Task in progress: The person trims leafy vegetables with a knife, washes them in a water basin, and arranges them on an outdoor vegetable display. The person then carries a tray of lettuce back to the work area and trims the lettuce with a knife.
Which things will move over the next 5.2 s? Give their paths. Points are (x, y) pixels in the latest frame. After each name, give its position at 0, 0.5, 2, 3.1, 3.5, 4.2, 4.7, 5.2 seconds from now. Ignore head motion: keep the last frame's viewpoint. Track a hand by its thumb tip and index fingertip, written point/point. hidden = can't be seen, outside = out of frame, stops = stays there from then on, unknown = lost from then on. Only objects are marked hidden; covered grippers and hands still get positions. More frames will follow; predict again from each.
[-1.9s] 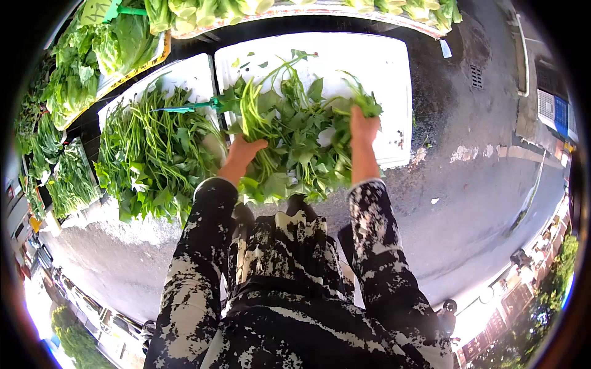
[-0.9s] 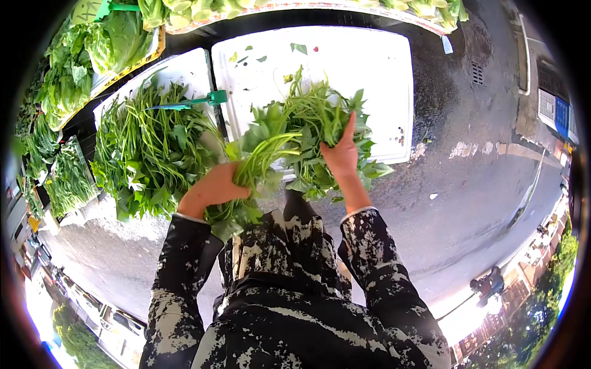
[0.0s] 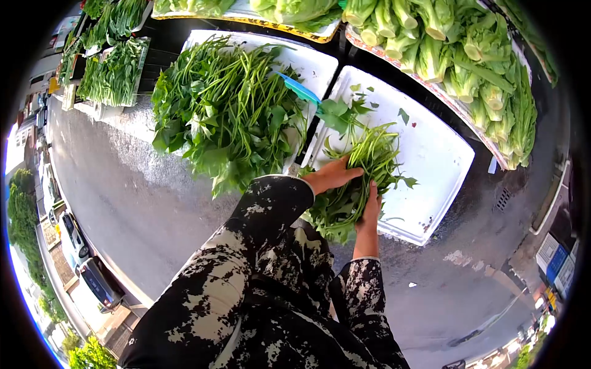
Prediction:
bunch of sweet potato leaves: (356, 180) (311, 163) stops
long lettuce head: hidden hidden hidden outside hidden (535, 62) (533, 66) (528, 44)
left hand: (360, 172)/(356, 160) (306, 155)/(303, 148) (185, 206)/(186, 199) (203, 208)/(205, 200) (221, 224)/(223, 217) (234, 231)/(235, 221) (233, 232)/(235, 225) (234, 229)/(234, 220)
right hand: (373, 183)/(375, 184) (335, 174)/(343, 171) (332, 30)/(355, 27) (425, 3)/(476, 21) (506, 24)/(495, 20) (485, 73)/(506, 79) (462, 35)/(469, 12) (532, 95)/(533, 106)

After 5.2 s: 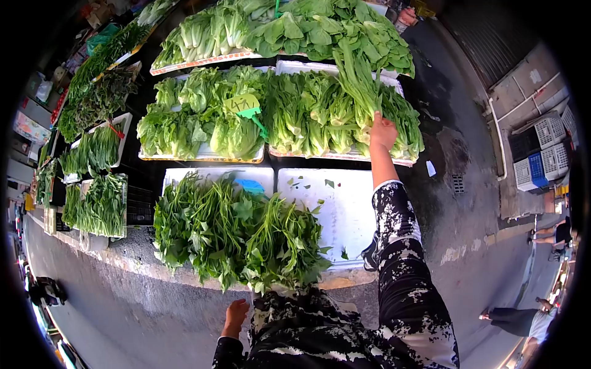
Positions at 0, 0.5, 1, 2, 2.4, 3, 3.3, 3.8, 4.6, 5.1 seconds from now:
long lettuce head: hidden (288, 104) (297, 92) (320, 97) (320, 97) (320, 97) hidden hidden hidden hidden
bunch of long lettuce: hidden hidden (262, 119) (262, 119) (272, 111) (325, 65) (337, 83) (344, 84) stops
left hand: (247, 304)/(244, 300) (246, 307)/(242, 303) (240, 311)/(238, 308) (244, 311)/(242, 307) (240, 314)/(239, 312) (239, 308)/(237, 305) (243, 305)/(241, 302) (246, 305)/(244, 299) (267, 305)/(265, 300) (356, 296)/(351, 291)
right hand: (376, 113)/(385, 117) (279, 145)/(283, 116) (308, 106)/(314, 102) (276, 143)/(282, 127) (280, 143)/(278, 132) (365, 90)/(360, 91) (365, 104)/(363, 112) (369, 304)/(373, 303) (353, 314)/(352, 310) (416, 328)/(413, 330)

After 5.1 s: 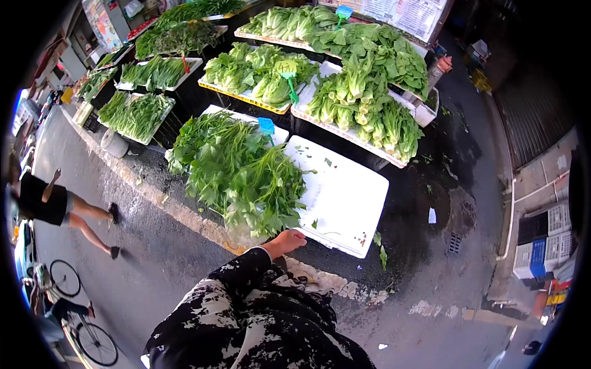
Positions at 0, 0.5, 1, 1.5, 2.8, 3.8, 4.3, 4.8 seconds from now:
green price sign with clip: (286, 70) (286, 70) (286, 71) (291, 76) (254, 71) (260, 108) stops
white foam tray of long lettuce: (358, 113) (358, 113) (358, 113) (358, 113) (358, 113) (351, 117) (363, 123) (410, 191)
bunch of long lettuce: (362, 78) (362, 78) (362, 78) (362, 78) (362, 78) (352, 77) (365, 93) (438, 157)
left hand: (306, 243)/(304, 240) (294, 160)/(293, 162) (297, 99)/(289, 101) (297, 96)/(289, 98) (262, 78)/(249, 91) (290, 101)/(293, 107) (310, 107)/(309, 110) (349, 173)/(345, 171)
right hand: (357, 345)/(353, 347) (365, 286)/(362, 287) (369, 272)/(368, 274) (362, 252)/(359, 254) (407, 176)/(405, 180) (416, 132)/(406, 132) (425, 151)/(416, 150) (462, 228)/(451, 226)

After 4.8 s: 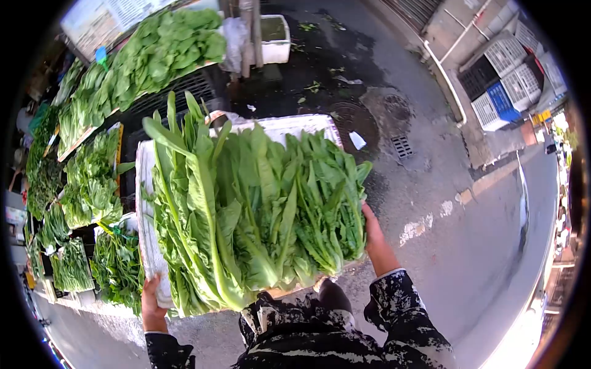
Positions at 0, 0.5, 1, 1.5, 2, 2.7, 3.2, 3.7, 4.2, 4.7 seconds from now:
white foam tray of long lettuce: (251, 212) (359, 183) (402, 85) (399, 27) outside outside outside outside outside outside
bunch of long lettuce: (192, 203) (363, 165) (414, 56) (408, 7) outside outside outside outside outside outside
left hand: (157, 277)/(161, 268) (267, 232)/(262, 224) (345, 76)/(343, 78) (363, 17)/(360, 21) outside outside outside outside outside outside
right hand: (363, 201)/(347, 203) (433, 190)/(419, 190) (457, 121)/(446, 120) (445, 53)/(437, 53) (417, 7)/(411, 7) outside outside outside outside outside

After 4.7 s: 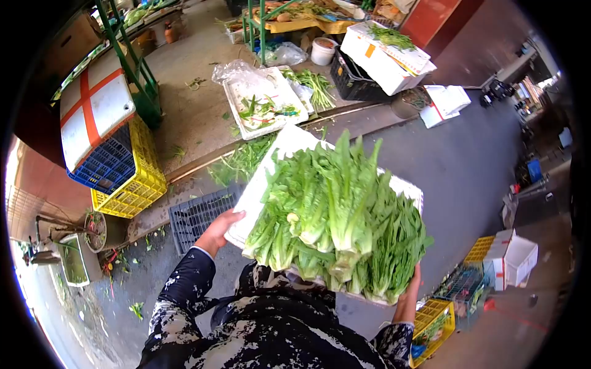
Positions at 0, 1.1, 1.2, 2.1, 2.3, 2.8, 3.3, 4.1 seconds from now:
white foam tray of long lettuce: (328, 217) (246, 119) (248, 115) (251, 116) (249, 114) (240, 109) (234, 106) (234, 106)
bunch of long lettuce: (346, 196) (223, 80) (226, 78) (235, 104) (233, 101) (232, 92) (231, 90) hidden
white foam lid with scraps and plastic: (263, 101) (263, 101) (263, 101) (263, 101) (263, 101) (263, 101) (263, 101) (276, 114)
left hand: (244, 213)/(250, 210) (199, 147)/(200, 148) (206, 147)/(206, 149) (243, 136)/(243, 137) (242, 138)/(241, 140) (237, 143)/(237, 147) (280, 128)/(280, 138) (271, 129)/(271, 130)
right hand: (419, 260)/(407, 255) (306, 90)/(303, 100) (298, 81)/(296, 92) (274, 71)/(272, 75) (281, 70)/(282, 74) (354, 92)/(354, 93) (324, 111)/(323, 113) (322, 92)/(321, 96)

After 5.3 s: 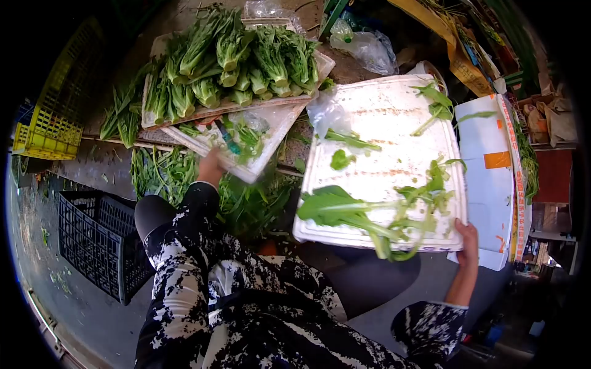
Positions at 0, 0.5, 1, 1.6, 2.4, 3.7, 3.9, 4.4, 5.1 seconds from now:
stained white foam lid: (383, 164) (353, 201) (306, 213) (383, 265) (80, 249) (80, 244) stops
teal-handled knife: (228, 139) (228, 139) (228, 139) (228, 139) (228, 135) (237, 146) (229, 158) (244, 153) (262, 152)
loose leafy lettuce head: (125, 115) (125, 115) (125, 115) (125, 115) (125, 115) (116, 117) (111, 118) (164, 136) (177, 171)
left hand: (216, 148)/(220, 148) (247, 202)/(242, 197) (234, 206)/(234, 204) (248, 235)/(257, 223) (110, 271)/(120, 266) (103, 134)/(110, 135) (108, 163)/(123, 150) (200, 204)/(194, 178) (183, 173)/(188, 167)
right hand: (456, 220)/(451, 217) (398, 253)/(428, 204) (376, 263)/(400, 216) (446, 307)/(512, 260) (222, 153)/(229, 141) (227, 161)/(219, 151) (216, 175)/(215, 162) (217, 155)/(216, 137) (249, 157)/(254, 148)

